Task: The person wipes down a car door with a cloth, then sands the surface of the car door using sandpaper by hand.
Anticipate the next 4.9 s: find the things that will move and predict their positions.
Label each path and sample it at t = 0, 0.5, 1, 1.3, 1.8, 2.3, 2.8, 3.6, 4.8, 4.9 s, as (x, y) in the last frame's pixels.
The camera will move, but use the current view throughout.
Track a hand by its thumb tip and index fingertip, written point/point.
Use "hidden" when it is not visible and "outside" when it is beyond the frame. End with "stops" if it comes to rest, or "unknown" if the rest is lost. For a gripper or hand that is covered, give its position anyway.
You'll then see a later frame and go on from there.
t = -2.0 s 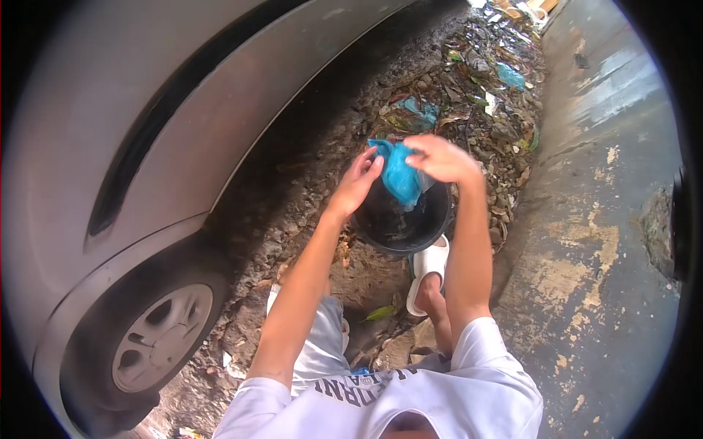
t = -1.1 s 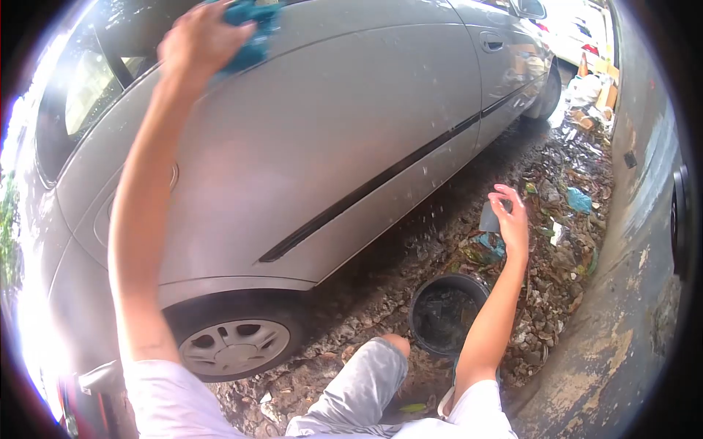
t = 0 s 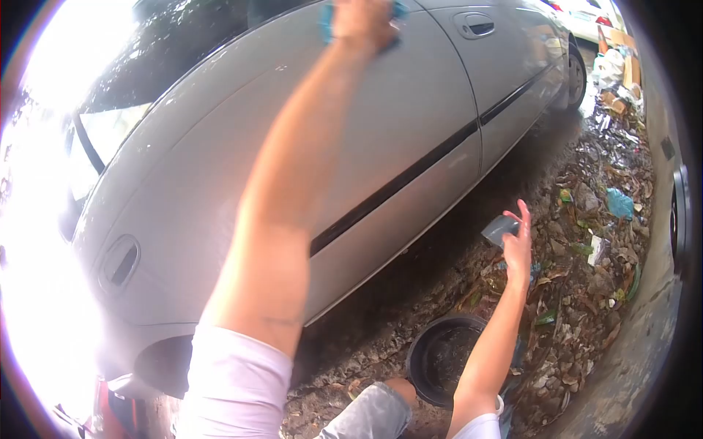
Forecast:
blue cloth: (362, 20) (159, 186) (255, 250) (454, 297) (471, 371) (391, 390) stops
dark gray sandpaper sheet: (500, 230) (502, 245) (473, 242) (445, 267) (433, 262) (409, 252) (299, 292) (182, 323) (121, 235) (99, 296)
left hand: (395, 23)/(390, 0) (141, 196)/(141, 179) (301, 252)/(311, 231) (480, 287)/(479, 268) (265, 301)/(269, 276) (140, 291)/(128, 263) (91, 236)/(81, 210) (81, 246)/(71, 224) (68, 257)/(68, 246) (66, 258)/(67, 247)
right hand: (507, 237)/(520, 200) (506, 249)/(529, 214) (477, 244)/(501, 214) (470, 276)/(470, 264) (464, 367)/(467, 361) (410, 245)/(424, 222) (186, 236)/(203, 195) (192, 342)/(168, 321) (123, 240)/(106, 208) (103, 296)/(85, 275)

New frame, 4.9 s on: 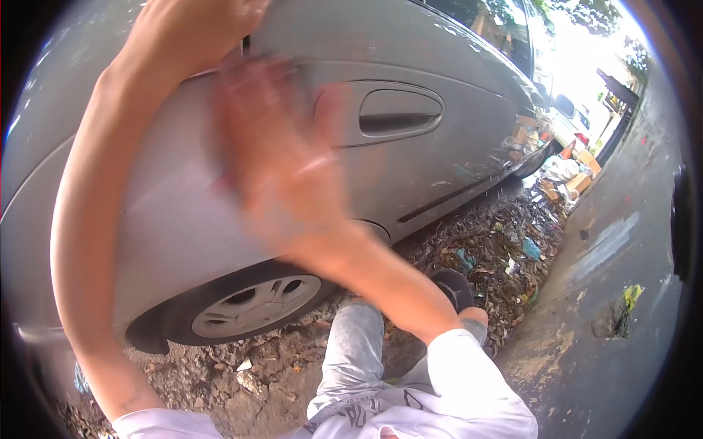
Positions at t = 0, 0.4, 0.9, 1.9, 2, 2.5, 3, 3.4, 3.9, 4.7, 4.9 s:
dark gray sandpaper sheet: (255, 115) (338, 81) (321, 158) (389, 92) (327, 91) (472, 106) (476, 135) (477, 153) (326, 225) (291, 125) (297, 172)
right hand: (258, 121)/(283, 47) (306, 124)/(345, 59) (308, 197)/(321, 127) (375, 103)/(408, 59) (308, 140)/(308, 71) (464, 107)/(481, 80) (495, 90)/(504, 89) (477, 145)/(492, 138) (298, 250)/(296, 200) (271, 179)/(270, 99) (272, 205)/(266, 126)

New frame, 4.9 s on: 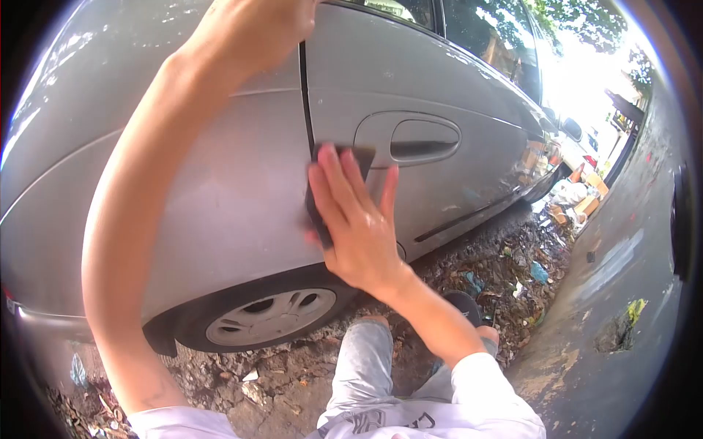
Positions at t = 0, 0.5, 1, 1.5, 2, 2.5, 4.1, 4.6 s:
dark gray sandpaper sheet: (335, 187) (445, 94) (381, 97) (458, 186) (461, 111) (406, 210) (349, 219) (406, 207)
left hand: outside outside outside outside (309, 5)/outside (307, 6)/outside (310, 13)/outside (323, 41)/(349, 14)
right hand: (309, 215)/(313, 144) (412, 96)/(424, 72) (345, 122)/(369, 76) (445, 186)/(469, 158) (448, 142)/(456, 104) (389, 223)/(419, 183) (355, 222)/(394, 180) (381, 236)/(408, 194)

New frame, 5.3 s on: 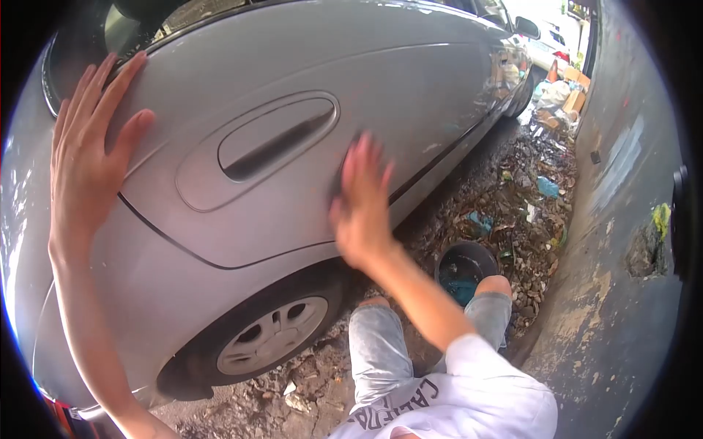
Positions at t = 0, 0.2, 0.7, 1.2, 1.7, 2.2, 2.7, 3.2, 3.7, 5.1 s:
dark gray sandpaper sheet: (350, 176) (347, 74) (351, 65) (292, 59) (373, 24) (393, 80) (358, 185) (261, 95) (190, 135) (205, 239)
left hand: (136, 112)/(133, 60) (135, 114)/(133, 62) (132, 111)/(131, 59) (136, 106)/(132, 59) (130, 111)/(126, 63) (130, 102)/(125, 63) (138, 107)/(129, 63) (133, 101)/(127, 64) (127, 94)/(124, 71) (89, 117)/(106, 91)
right hand: (330, 196)/(355, 146) (328, 106)/(338, 53) (321, 92)/(349, 43) (329, 56)/(348, 17) (342, 20)/(347, 2) (370, 81)/(395, 47) (345, 200)/(355, 155) (247, 134)/(236, 72) (214, 164)/(194, 100) (210, 267)/(175, 227)

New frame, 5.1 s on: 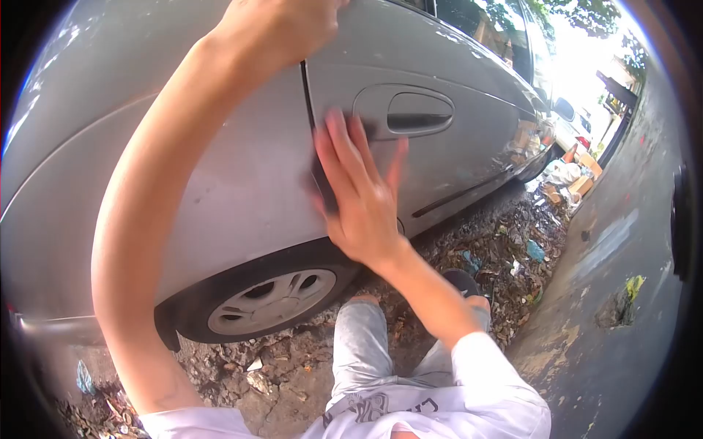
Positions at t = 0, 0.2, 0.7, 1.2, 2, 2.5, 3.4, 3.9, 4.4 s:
dark gray sandpaper sheet: (338, 159) (327, 119) (387, 51) (472, 68) (431, 39) (357, 133) (467, 106) (474, 72) (457, 54)
right hand: (318, 190)/(318, 135) (313, 177)/(304, 109) (374, 74)/(384, 33) (459, 61)/(471, 41) (417, 56)/(425, 22) (333, 179)/(339, 118) (438, 109)/(464, 84) (464, 70)/(478, 59) (431, 69)/(443, 44)

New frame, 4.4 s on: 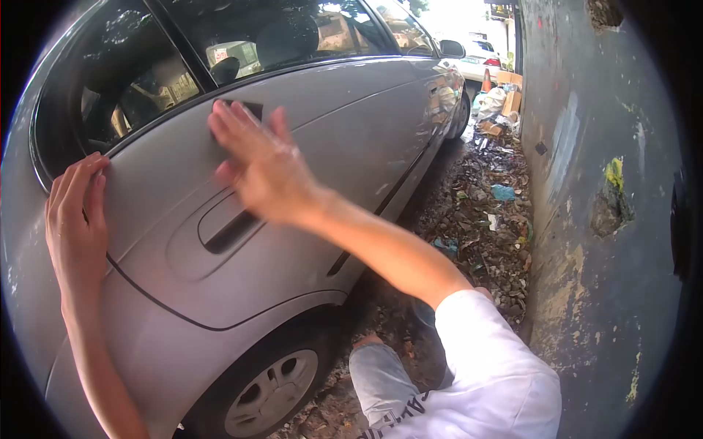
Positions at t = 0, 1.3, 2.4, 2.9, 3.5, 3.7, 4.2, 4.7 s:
dark gray sandpaper sheet: (242, 121) (202, 300) (351, 159) (290, 246) (260, 301) (236, 298) (309, 230) (290, 234)
left hand: (93, 175)/(96, 161) (133, 204)/(113, 166) (127, 184)/(122, 151) (148, 198)/(133, 158) (135, 197)/(117, 161) (133, 188)/(113, 165) (127, 180)/(124, 147) (127, 180)/(122, 147)
right hand: (224, 162)/(224, 121) (224, 346)/(187, 314) (320, 174)/(337, 141) (276, 262)/(298, 211) (270, 338)/(239, 313) (247, 333)/(218, 305) (299, 245)/(316, 203) (276, 271)/(279, 219)

